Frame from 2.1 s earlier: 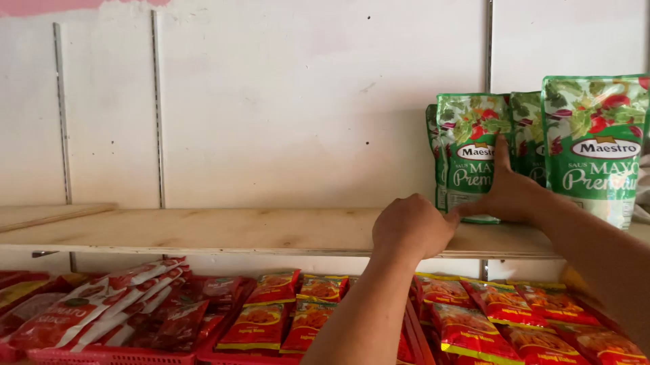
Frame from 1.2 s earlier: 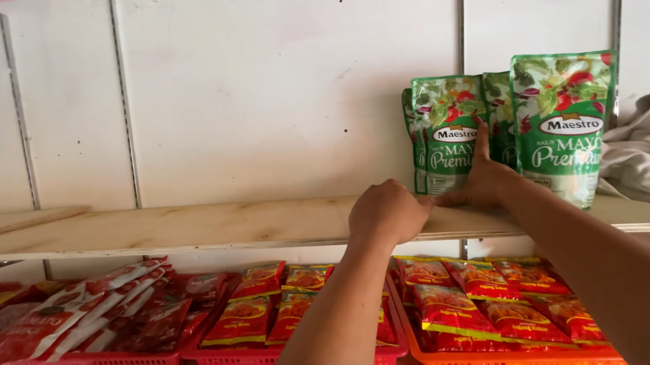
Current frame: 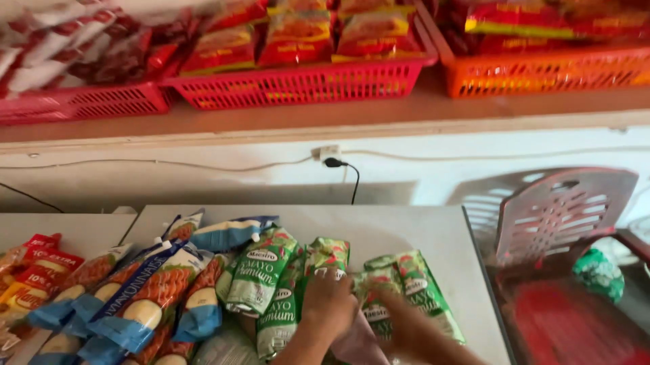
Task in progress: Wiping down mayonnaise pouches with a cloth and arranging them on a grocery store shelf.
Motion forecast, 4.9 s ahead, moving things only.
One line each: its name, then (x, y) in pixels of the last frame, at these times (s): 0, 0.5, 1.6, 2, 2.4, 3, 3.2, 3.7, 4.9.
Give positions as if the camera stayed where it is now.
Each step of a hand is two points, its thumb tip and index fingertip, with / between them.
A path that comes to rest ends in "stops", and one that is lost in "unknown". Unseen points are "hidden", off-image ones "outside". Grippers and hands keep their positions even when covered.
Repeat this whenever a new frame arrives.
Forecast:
green Maestro mayonnaise pouch: (327, 262) (327, 262) (399, 283) (391, 303) (382, 288) (379, 295) (372, 301) (358, 299) (362, 285)
pink wiping cloth: (357, 343) (348, 319) hidden hidden hidden (432, 268) (385, 273) (357, 264) (389, 281)
left hand: (352, 295)/(349, 271) (338, 315)/(333, 292) (338, 291)/(339, 273) (339, 291)/(335, 300) (329, 272)/(329, 279) (323, 290)/(328, 292) (327, 295)/(331, 304) (318, 290)/(322, 294) (354, 354)/(330, 335)
right hand: (365, 331)/(366, 283) outside/(344, 332) (450, 270)/(432, 266) (438, 270)/(421, 284) (428, 258)/(438, 267) (427, 270)/(426, 259) (397, 270)/(393, 255) (359, 254)/(352, 247) (406, 278)/(401, 256)

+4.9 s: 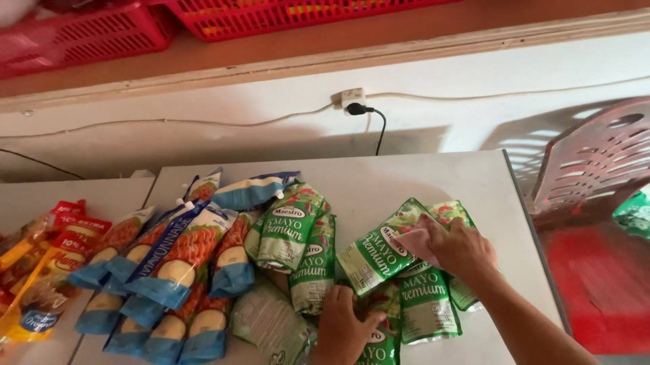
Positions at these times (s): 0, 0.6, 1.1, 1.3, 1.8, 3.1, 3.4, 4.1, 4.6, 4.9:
green Maestro mayonnaise pouch: (386, 248) (388, 253) (402, 248) (379, 269) (375, 265) (368, 261) (372, 272) (388, 289) (559, 235) outside
pink wiping cloth: (417, 243) (417, 202) (353, 253) (384, 236) (375, 237) (407, 332) (407, 332) (407, 332) (407, 332) hidden
left hand: (382, 317)/(356, 299) (348, 263)/(342, 262) (330, 273)/(339, 290) (331, 271)/(340, 281) (332, 271)/(336, 287) (380, 312)/(377, 303) (353, 313)/(349, 312) (396, 307)/(400, 286) (579, 277)/(556, 239) outside
right hand: (434, 239)/(427, 217) (444, 183)/(435, 181) (340, 276)/(352, 244) (397, 252)/(384, 235) (392, 253)/(378, 240) (386, 214)/(357, 244) (385, 241)/(367, 250) (425, 224)/(393, 227) outside/(624, 164) unknown

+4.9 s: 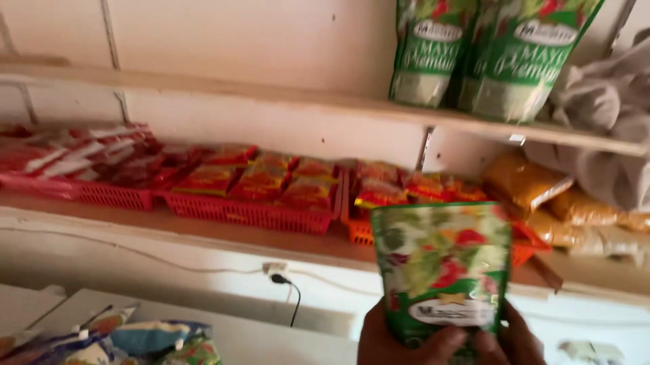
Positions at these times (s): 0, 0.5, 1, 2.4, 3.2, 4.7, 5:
green Maestro mayonnaise pouch: (443, 294) (579, 18) (457, 53) (451, 46) (455, 55) hidden hidden
green Maestro mayonnaise pouch: (193, 354) (193, 354) (193, 354) (193, 354) (193, 354) (193, 354) (181, 346)
left hand: (450, 334)/(435, 287) (615, 18)/(534, 18) (442, 6)/(409, 18) (446, 106)/(398, 57) (451, 132)/(399, 57) unknown

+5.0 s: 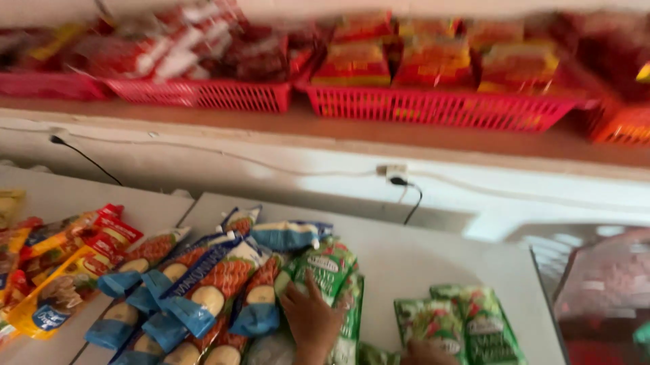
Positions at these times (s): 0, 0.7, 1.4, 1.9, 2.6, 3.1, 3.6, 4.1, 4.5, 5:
green Maestro mayonnaise pouch: (322, 272) (400, 298) (397, 295) (418, 302) (401, 298) (414, 277) (428, 298) (423, 298) (430, 286) (436, 288)
pink wiping cloth: hidden hidden (426, 350) (494, 354) (459, 318) (463, 294) (468, 269) (456, 274) (414, 257) (373, 277)
left hand: (341, 296)/(304, 263) (376, 309)/(379, 299) (349, 262)/(345, 273) (369, 272)/(374, 283) (364, 261)/(364, 278) (355, 244)/(365, 255) (378, 278)/(387, 276) (385, 287)/(384, 297) (385, 291)/(378, 300) (384, 296)/(390, 289)

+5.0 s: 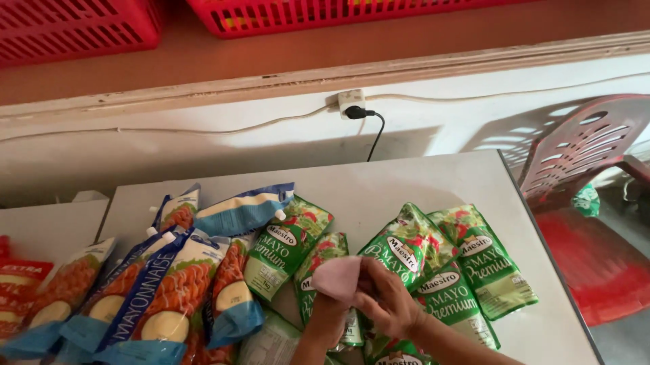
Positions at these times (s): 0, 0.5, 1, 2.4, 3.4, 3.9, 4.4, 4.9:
green Maestro mayonnaise pouch: (400, 251) (387, 255) (383, 255) (393, 246) (372, 233) (364, 240) (366, 248) (368, 250)
pink wiping cloth: (338, 278) (409, 202) (409, 228) (382, 217) (371, 237) (401, 208) (392, 208) (356, 222)
left hand: (351, 282)/(354, 271) (348, 269)/(357, 283) (344, 264)/(356, 271) (377, 289)/(371, 289) (331, 252)/(348, 261) (351, 263)/(351, 262) (352, 272)/(350, 272) (351, 273)/(350, 274)
right hand: (353, 293)/(342, 267) (436, 209)/(435, 212) (378, 249)/(377, 232) (372, 236)/(369, 220) (373, 252)/(384, 224) (382, 218)/(377, 209) (390, 212)/(386, 203) (367, 234)/(358, 227)

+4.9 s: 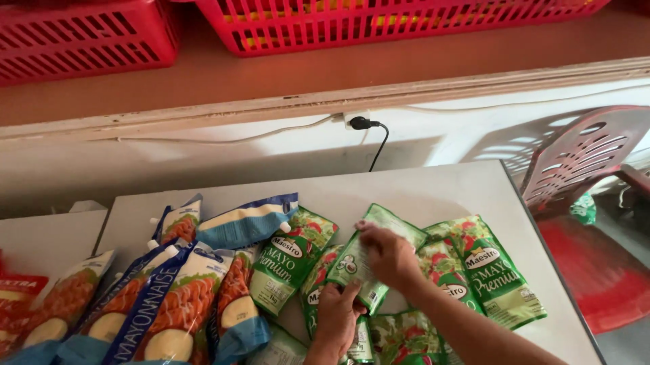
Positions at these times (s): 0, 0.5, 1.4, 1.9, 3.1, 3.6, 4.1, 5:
green Maestro mayonnaise pouch: (373, 255) (379, 253) (375, 256) (389, 268) (544, 320) outside hidden hidden
pink wiping cloth: (365, 228) (379, 235) (403, 247) (436, 347) (436, 347) hidden hidden hidden
left hand: (357, 280)/(355, 281) (333, 271)/(349, 271) (342, 277)/(353, 287) (411, 327)/(400, 326) unknown
right hand: (373, 240)/(364, 233) (360, 256)/(352, 250) (404, 244)/(406, 237) (437, 241)/(401, 252) (582, 228)/(534, 226) outside unknown

